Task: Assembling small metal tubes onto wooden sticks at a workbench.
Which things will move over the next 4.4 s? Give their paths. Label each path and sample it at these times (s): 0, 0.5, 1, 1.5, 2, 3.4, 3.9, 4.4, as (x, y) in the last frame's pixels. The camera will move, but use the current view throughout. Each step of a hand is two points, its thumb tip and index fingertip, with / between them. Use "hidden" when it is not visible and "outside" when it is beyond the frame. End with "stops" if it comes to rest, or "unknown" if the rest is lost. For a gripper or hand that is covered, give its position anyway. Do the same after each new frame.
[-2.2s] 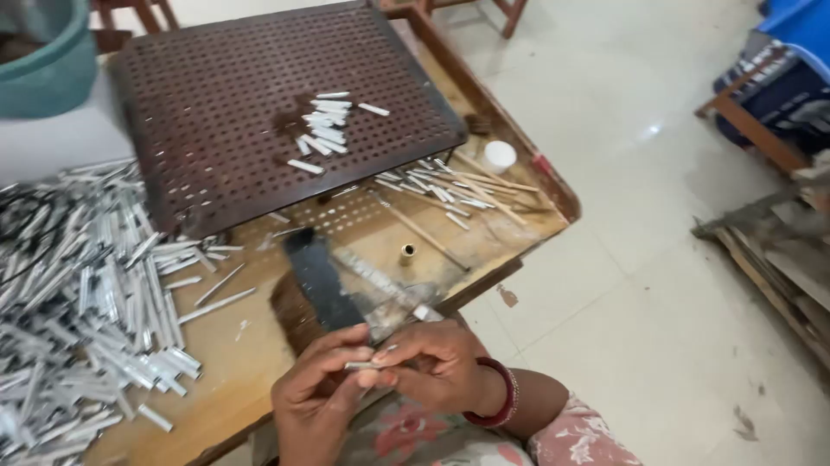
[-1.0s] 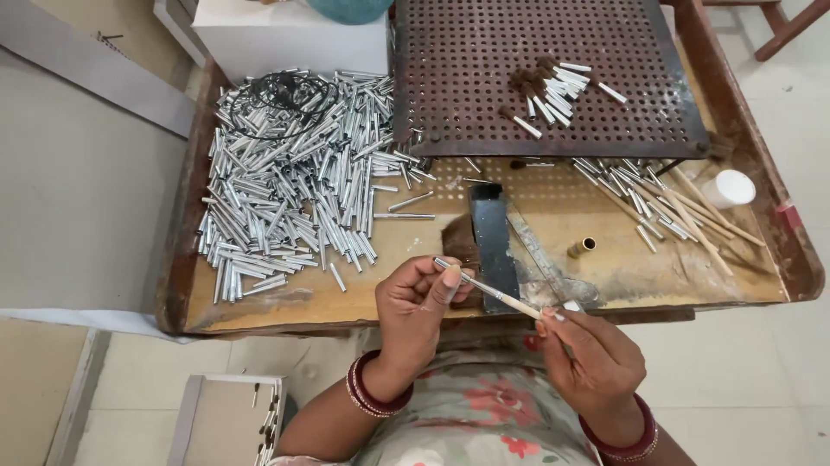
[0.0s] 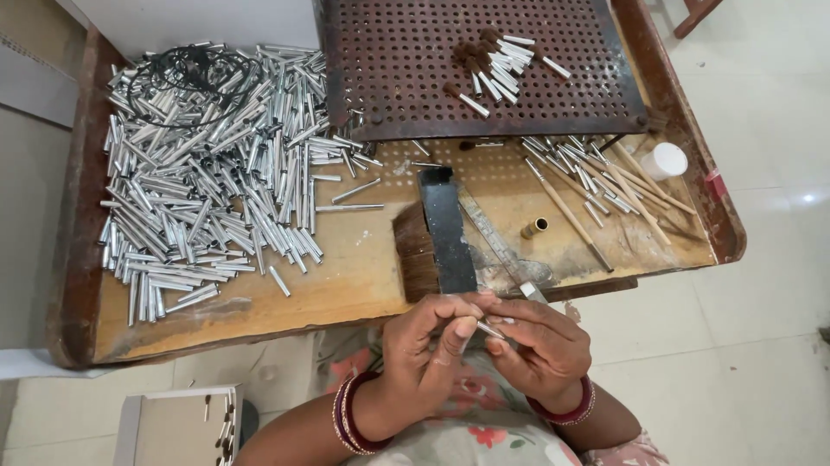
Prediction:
small silver metal tube: (489, 329) (492, 335) (513, 337) (547, 333) hidden (539, 81) stops
tuft of brown bristles: hidden hidden hidden hidden hidden (415, 291) (468, 286) (481, 308)
left hand: (467, 322)/(474, 312) (465, 314)/(474, 320) (510, 347)/(503, 333) (509, 358)/(494, 340) (494, 364)/(478, 346) (415, 307)/(406, 273) (424, 304)/(415, 274) (483, 317)/(479, 320)
right hand: (491, 334)/(498, 315) (489, 344)/(499, 329) (508, 360)/(531, 343) (561, 336)/(555, 327) (570, 263)/(570, 252) (431, 282)/(437, 279) (475, 286)/(479, 278) (483, 318)/(494, 301)

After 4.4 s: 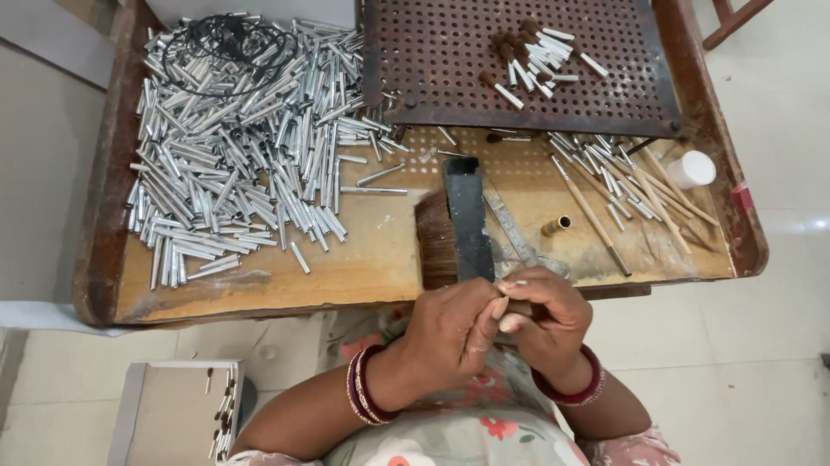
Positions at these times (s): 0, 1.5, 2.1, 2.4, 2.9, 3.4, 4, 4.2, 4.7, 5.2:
small brass cup: (556, 225) (556, 225) (571, 229) (577, 232) (565, 225) stops
tuft of brown bristles: (501, 296) (584, 219) (571, 227) (577, 232) (572, 224) (588, 247) (550, 274) (558, 275) (576, 278) (553, 283)
left hand: (505, 304)/(498, 307) (552, 240)/(558, 173) (416, 232)/(411, 233) (416, 234)/(409, 228) (420, 236)/(409, 222) (508, 260)/(498, 230) (546, 287)/(540, 294) (543, 289)/(536, 298) (362, 161)/(368, 153) (415, 203)/(432, 178)
right hand: (500, 307)/(512, 292) (560, 249)/(604, 202) (552, 234)/(572, 224) (551, 237)/(570, 233) (562, 229)/(579, 218) (603, 245)/(597, 241) (571, 308)/(566, 281) (540, 299)/(549, 286) (603, 272)/(599, 273) (577, 277)/(573, 273)

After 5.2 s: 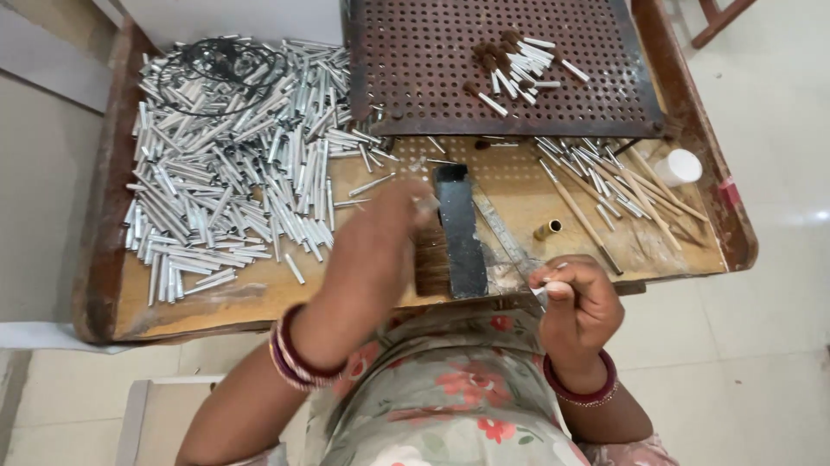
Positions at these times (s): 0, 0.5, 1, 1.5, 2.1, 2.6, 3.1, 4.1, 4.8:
wooden stick with metal tip: (580, 216) (580, 216) (580, 216) (580, 216) (580, 216) (504, 309) (496, 292) (585, 214) (585, 214)
small silver metal tube: (427, 203) (516, 305) (513, 309) (505, 308) (485, 301) (430, 257) (440, 265) (506, 331) (506, 333)
tuft of brown bristles: (538, 290) (527, 309) hidden hidden hidden hidden hidden hidden hidden
left hand: (398, 217)/(414, 192) (485, 317)/(505, 293) (477, 320)/(501, 295) (488, 313)/(497, 297) (483, 311)/(484, 296) (427, 261)/(430, 246) (444, 271)/(443, 270) (489, 312)/(489, 316) (487, 302)/(487, 311)
right hand: (561, 283)/(558, 280) (545, 306)/(538, 300) (512, 323)/(528, 293) (531, 366)/(545, 282) (527, 296)/(530, 280) (542, 312)/(555, 307) (533, 302)/(544, 299) (508, 340)/(516, 323) (505, 341)/(515, 332)

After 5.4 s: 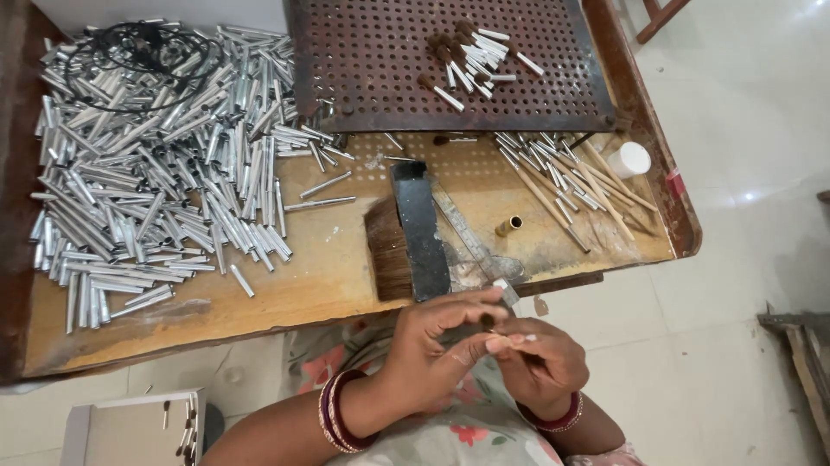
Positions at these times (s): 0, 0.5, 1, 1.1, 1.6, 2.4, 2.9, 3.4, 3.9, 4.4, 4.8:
small silver metal tube: (497, 333) (519, 313) (519, 311) (520, 310) (475, 321) (496, 66) stops
tuft of brown bristles: hidden hidden hidden hidden hidden hidden (385, 286) (401, 280) (443, 304) (526, 236) (523, 232)
left hand: (495, 344)/(496, 326) (480, 346)/(469, 321) (482, 352)/(470, 326) (483, 350)/(471, 322) (468, 326)/(470, 319) (388, 317)/(353, 228) (378, 306)/(373, 271) (386, 302)/(380, 282) (440, 313)/(437, 316) (483, 317)/(466, 293) (506, 249)/(523, 181)
right hand: (504, 342)/(524, 334) (531, 317)/(525, 306) (530, 318)/(525, 307) (529, 318)/(524, 307) (473, 342)/(478, 316) (424, 305)/(430, 287) (399, 280)/(406, 279) (420, 279)/(427, 272) (446, 317)/(460, 299) (545, 232)/(544, 235) (535, 224)/(534, 225)

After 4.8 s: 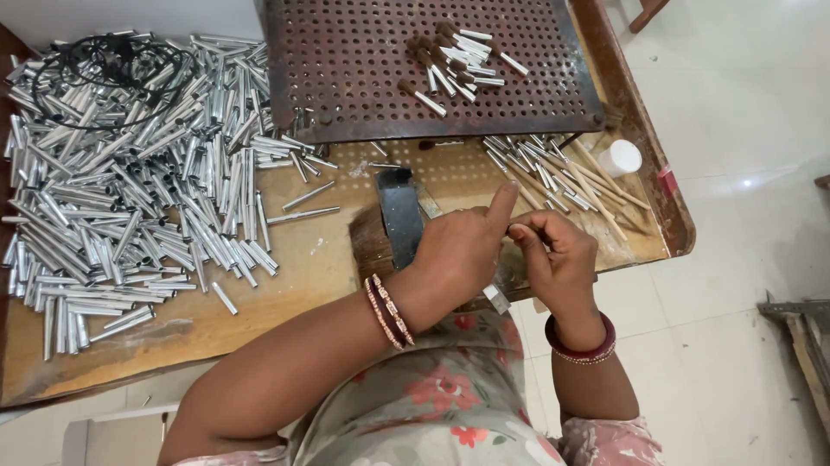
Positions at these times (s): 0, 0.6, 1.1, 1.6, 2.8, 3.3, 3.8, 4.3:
tuft of brown bristles: (508, 232) (508, 219) (504, 226) (508, 227) (503, 219) (494, 290) (502, 285) (509, 281)
left hand: (493, 249)/(506, 181) (479, 252)/(492, 159) (356, 280)/(335, 287) (346, 254)/(314, 232) (357, 263)/(330, 242) (473, 292)/(477, 292) (473, 300)/(471, 306) (281, 176)/(285, 163)
right hand: (520, 223)/(519, 224) (491, 271)/(523, 202) (488, 235)/(503, 221) (485, 234)/(503, 222) (503, 215)/(509, 213) (523, 295)/(515, 286) (477, 308)/(486, 292) (527, 276)/(527, 272)

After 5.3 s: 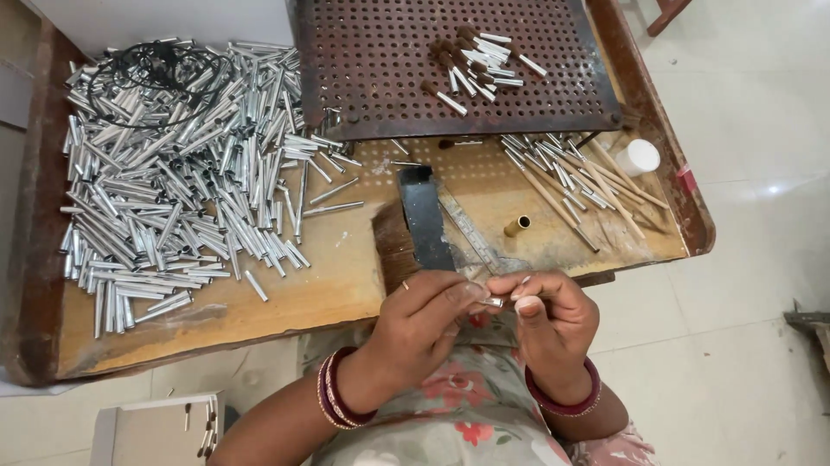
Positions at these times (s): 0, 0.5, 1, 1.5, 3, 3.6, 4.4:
wooden stick with metal tip: (552, 201) (552, 201) (552, 201) (552, 201) (452, 292) (531, 214) (531, 214)
small silver metal tube: (492, 302) (488, 310) (478, 312) (461, 318) (397, 262) (464, 312) (482, 338)
left hand: (453, 312)/(476, 287) (461, 316)/(476, 297) (452, 312)/(461, 302) (465, 326)/(463, 310) (398, 271)/(402, 261) (461, 317)/(464, 307) (455, 316)/(464, 316)
right hand: (530, 301)/(521, 293) (501, 309)/(512, 303) (502, 344)/(517, 295) (499, 392)/(500, 292) (488, 302)/(497, 296) (493, 304)/(504, 279) (482, 342)/(490, 325)

